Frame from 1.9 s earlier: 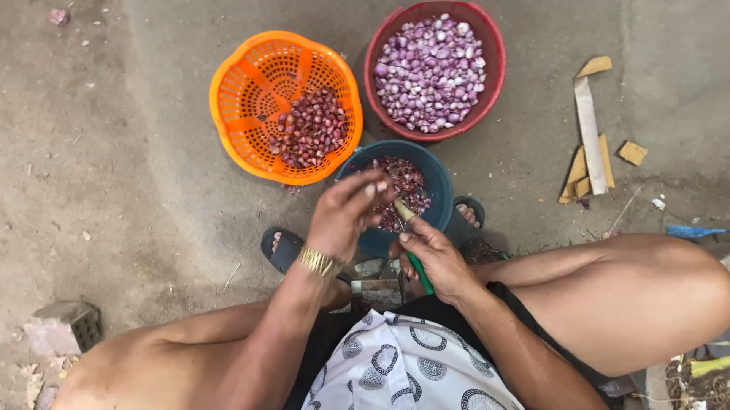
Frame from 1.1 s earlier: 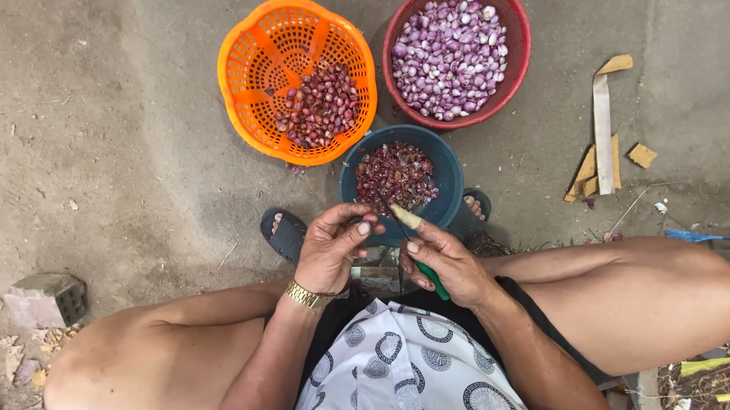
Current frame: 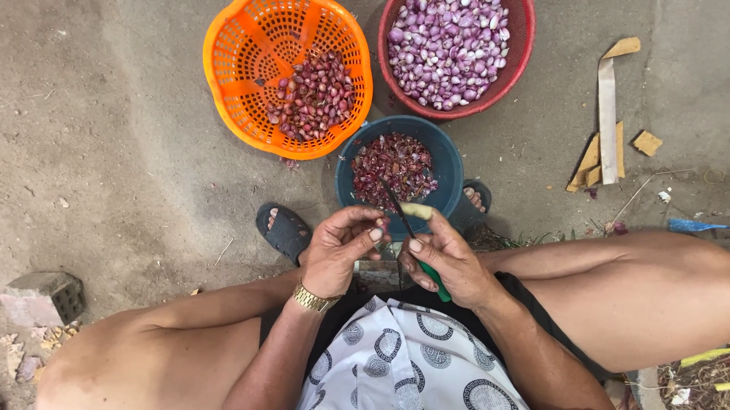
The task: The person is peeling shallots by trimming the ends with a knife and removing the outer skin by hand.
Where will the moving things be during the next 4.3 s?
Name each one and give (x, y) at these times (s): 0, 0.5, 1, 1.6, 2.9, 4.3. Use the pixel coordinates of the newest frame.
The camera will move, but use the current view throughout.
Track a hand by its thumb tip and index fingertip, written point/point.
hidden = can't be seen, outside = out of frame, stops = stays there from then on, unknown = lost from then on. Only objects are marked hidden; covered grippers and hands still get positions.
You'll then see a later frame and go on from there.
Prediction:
green-handled knife: (414, 243) (402, 252) (414, 251) (406, 253) (391, 247) (421, 252)
small purple shallot: (381, 224) (375, 225) (382, 225) (379, 224) (357, 218) (386, 224)
left hand: (378, 232)/(377, 215) (375, 232)/(371, 217) (377, 231)/(376, 215) (380, 232)/(372, 222) (352, 227)/(347, 212) (380, 233)/(379, 214)
right hand: (416, 240)/(406, 210) (406, 268)/(386, 226) (413, 252)/(398, 213) (407, 262)/(390, 215) (392, 260)/(375, 219) (417, 255)/(405, 216)

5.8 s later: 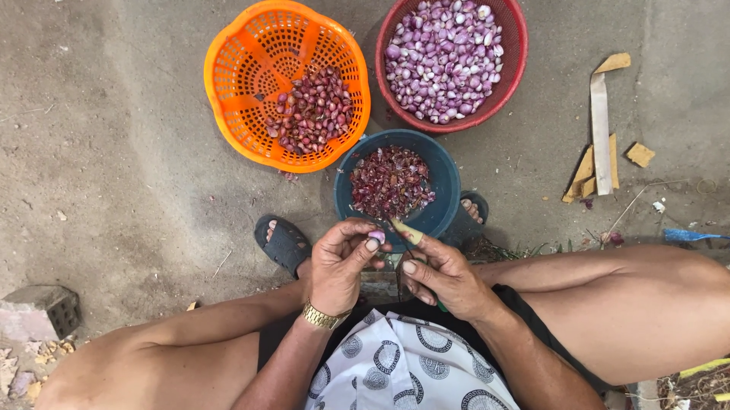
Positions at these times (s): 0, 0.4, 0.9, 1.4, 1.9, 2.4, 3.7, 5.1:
green-handled knife: (413, 257) (412, 258) (411, 256) (422, 241) (419, 236) (434, 228) (415, 271) hidden
small purple shallot: hidden hidden hidden hidden hidden hidden (384, 235) (371, 213)
left hand: (374, 240)/(371, 229) (372, 237)/(367, 230) (374, 238)/(368, 231) (371, 237)/(365, 228) (350, 112)/(341, 98) (337, 129)/(339, 126) (383, 250)/(375, 230) (368, 214)/(374, 203)
right hand: (411, 264)/(398, 224) (409, 264)/(396, 223) (408, 263)/(394, 223) (418, 242)/(413, 204) (413, 236)/(415, 206) (431, 241)/(426, 208) (421, 279)/(401, 238) (415, 248)/(399, 220)

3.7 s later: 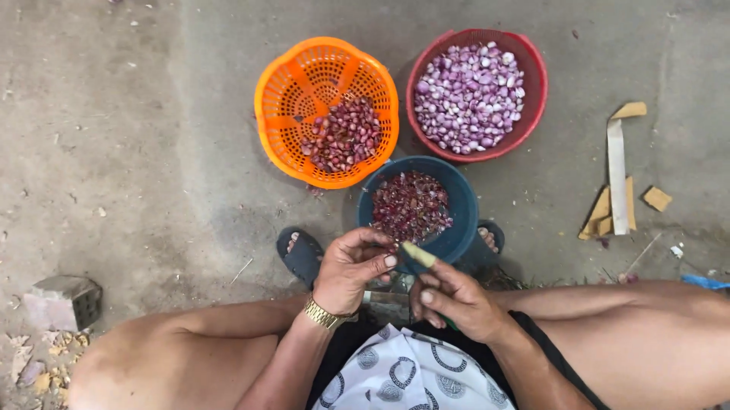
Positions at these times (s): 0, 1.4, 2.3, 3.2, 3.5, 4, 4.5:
green-handled knife: (420, 285) hidden (455, 291) (441, 284) (435, 290) (445, 286) (444, 281)
small purple shallot: (392, 248) (380, 232) (394, 250) (410, 261) (406, 264) (421, 269) (410, 258)
left hand: (390, 262)/(384, 242) (378, 233)/(384, 222) (389, 262)/(390, 249) (408, 276)/(403, 263) (408, 276)/(398, 266) (419, 276)/(412, 265) (407, 264)/(405, 250)
right hand: (425, 293)/(409, 252) (421, 265)/(407, 238) (448, 287)/(437, 245) (446, 292)/(424, 257) (442, 308)/(421, 268) (449, 293)/(431, 256) (450, 294)/(431, 247)

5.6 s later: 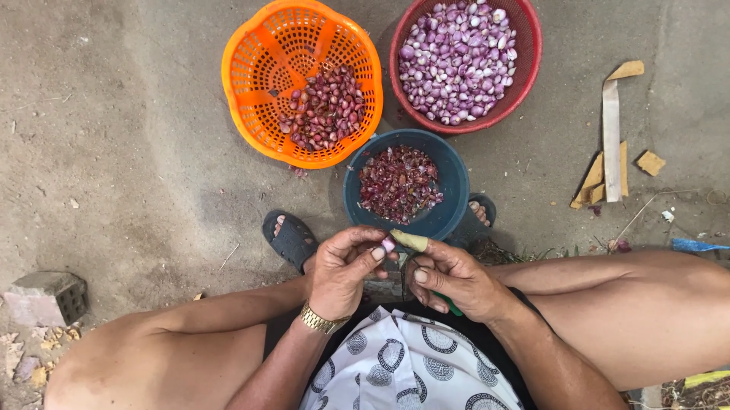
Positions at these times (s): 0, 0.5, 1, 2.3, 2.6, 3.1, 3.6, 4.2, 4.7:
green-handled knife: (416, 266) (416, 265) (413, 266) (430, 236) (427, 237) (426, 240) (420, 250) (409, 261) (415, 256)
small purple shallot: (388, 244) (388, 242) (385, 243) (416, 166) hidden hidden hidden hidden hidden
small purple shallot: hidden hidden hidden hidden hidden hidden (377, 206) (384, 237) (389, 239)
left hand: (383, 252)/(382, 236) (381, 249)/(380, 237) (382, 247)/(376, 236) (397, 166)/(394, 152) (349, 125)/(350, 118) (355, 130)/(352, 119) (376, 213)/(371, 193) (384, 250)/(371, 240) (388, 248)/(383, 229)
right hand: (422, 273)/(401, 234) (421, 270)/(402, 231) (415, 281)/(398, 232) (426, 231)/(427, 197) (425, 230)/(425, 197) (418, 241)/(421, 196) (422, 251)/(407, 212) (412, 276)/(394, 234) (414, 263)/(398, 228)

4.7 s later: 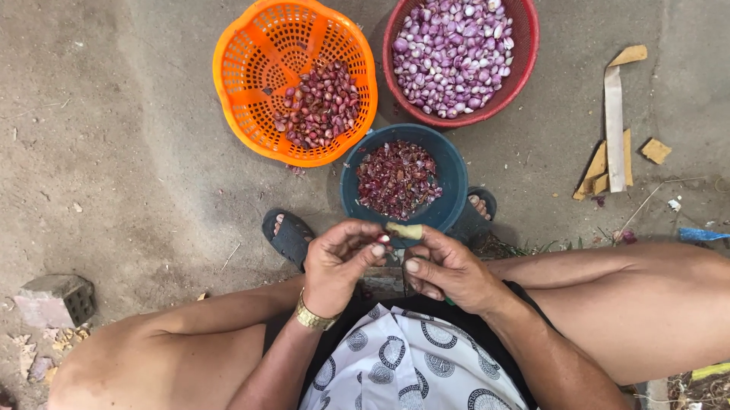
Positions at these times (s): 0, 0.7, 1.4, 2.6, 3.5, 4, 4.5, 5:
green-handled knife: (411, 255) (404, 262) (414, 255) (413, 262) (415, 263) (419, 257) (423, 249) (432, 240)
small purple shallot: (383, 238) (378, 239) (372, 238) (383, 238) (384, 239) (378, 233) (370, 232) (371, 230)
left hand: (383, 247)/(378, 229) (379, 249)/(365, 240) (370, 244)/(369, 230) (380, 245)/(378, 229) (376, 244)/(376, 232) (370, 237)/(373, 224) (361, 235)/(363, 221) (362, 233)/(362, 223)
right hand: (409, 262)/(393, 227) (408, 276)/(387, 231) (417, 263)/(397, 216) (418, 266)/(398, 233) (415, 268)/(397, 228) (416, 261)/(402, 220) (418, 255)/(408, 217) (426, 244)/(421, 202)

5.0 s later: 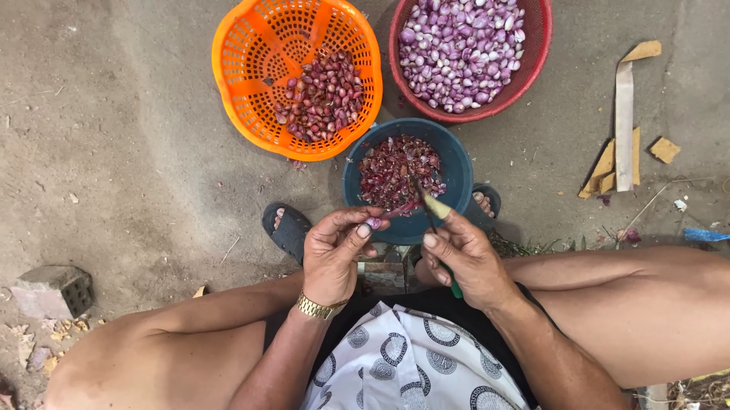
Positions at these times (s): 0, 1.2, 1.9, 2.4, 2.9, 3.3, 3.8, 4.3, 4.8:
green-handled knife: (436, 235) (424, 228) (415, 228) (417, 236) (407, 257) (405, 256) (410, 251) (403, 255) (411, 254)
small purple shallot: (373, 223) (390, 185) hidden hidden hidden hidden hidden hidden hidden
small purple shallot: hidden hidden hidden (359, 143) (374, 227) (379, 227) (388, 237) (379, 230) (385, 238)
left hand: (363, 227)/(364, 217) (385, 184)/(382, 178) (348, 110)/(346, 97) (350, 144)/(349, 129) (371, 232)/(363, 223) (377, 238)/(372, 226) (390, 245)/(379, 235) (376, 237)/(368, 226) (393, 245)/(377, 237)
right hand: (429, 239)/(424, 195) (419, 224)/(421, 189) (410, 236)/(409, 203) (417, 233)/(408, 195) (414, 258)/(392, 220) (411, 269)/(391, 226) (411, 263)/(392, 223) (415, 270)/(394, 222) (416, 263)/(395, 228)

